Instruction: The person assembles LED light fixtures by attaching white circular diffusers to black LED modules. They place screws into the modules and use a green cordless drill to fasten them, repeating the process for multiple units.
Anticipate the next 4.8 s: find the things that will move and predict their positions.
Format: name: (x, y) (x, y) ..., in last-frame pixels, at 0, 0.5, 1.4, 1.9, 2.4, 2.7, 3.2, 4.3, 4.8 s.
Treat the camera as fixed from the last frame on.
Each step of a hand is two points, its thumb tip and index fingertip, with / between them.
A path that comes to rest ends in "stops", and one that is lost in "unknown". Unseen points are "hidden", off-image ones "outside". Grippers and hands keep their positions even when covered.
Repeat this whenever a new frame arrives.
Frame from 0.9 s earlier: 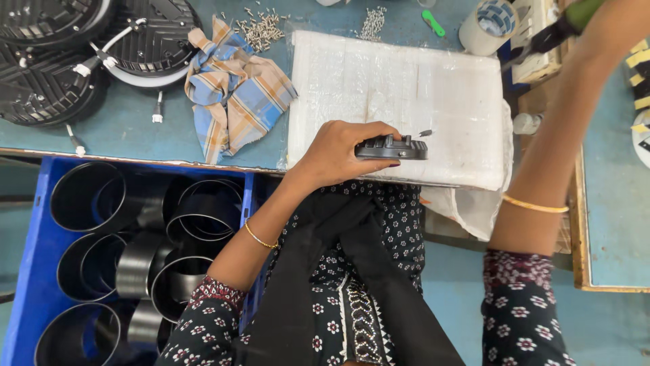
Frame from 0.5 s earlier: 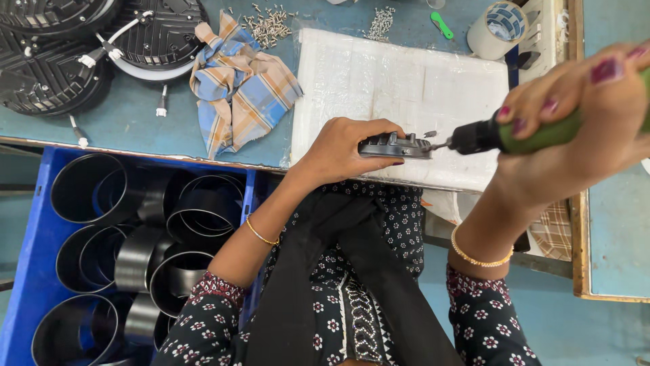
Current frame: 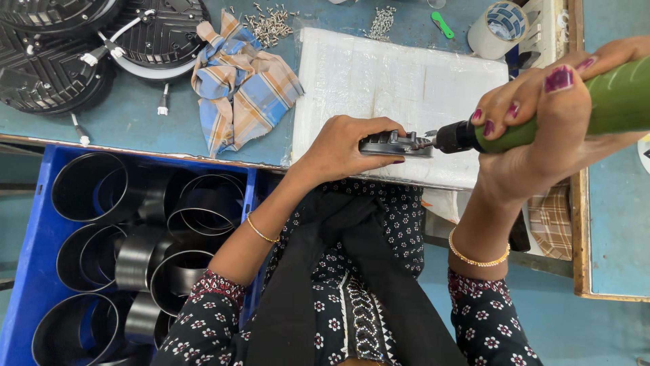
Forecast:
round black LED fixture with white diffuser: (395, 144) (401, 138) (370, 123) (366, 117) (374, 153) (372, 149) (372, 139) (381, 139) (381, 136)
green electric drill: (564, 115) (577, 71) (638, 68) outside outside outside outside hidden (569, 65)
small silver screw: hidden hidden hidden hidden hidden hidden (369, 92) (392, 145) (392, 140)
left hand: (399, 163)/(402, 136) (404, 156)/(406, 129) (331, 110)/(335, 95) (360, 137)/(336, 97) (382, 169)/(374, 144) (378, 164)/(371, 140) (373, 155)/(371, 127) (387, 156)/(375, 131) (388, 152)/(378, 128)
right hand: (565, 79)/(568, 76) (538, 88)/(574, 73) (522, 71)/(615, 44) (392, 140)/(399, 108) (397, 22)/(393, 18) (388, 19)/(390, 19) (379, 83)/(379, 81) (399, 146)/(406, 140) (569, 47)/(581, 43)

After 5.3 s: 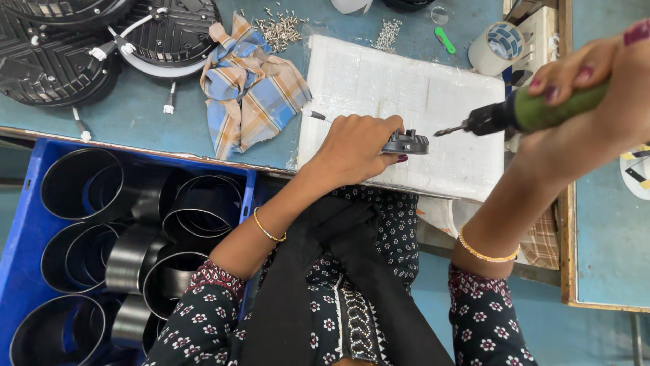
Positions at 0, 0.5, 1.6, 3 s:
round black LED fixture with white diffuser: (397, 143) (395, 142) (399, 144) outside
green electric drill: (554, 105) hidden (563, 121) hidden
left hand: (402, 159)/(393, 136) (401, 159)/(390, 137) (403, 158)/(398, 136) outside
right hand: (634, 44)/(596, 79) (558, 63)/(568, 63) (562, 64)/(574, 59) (459, 120)/(460, 115)

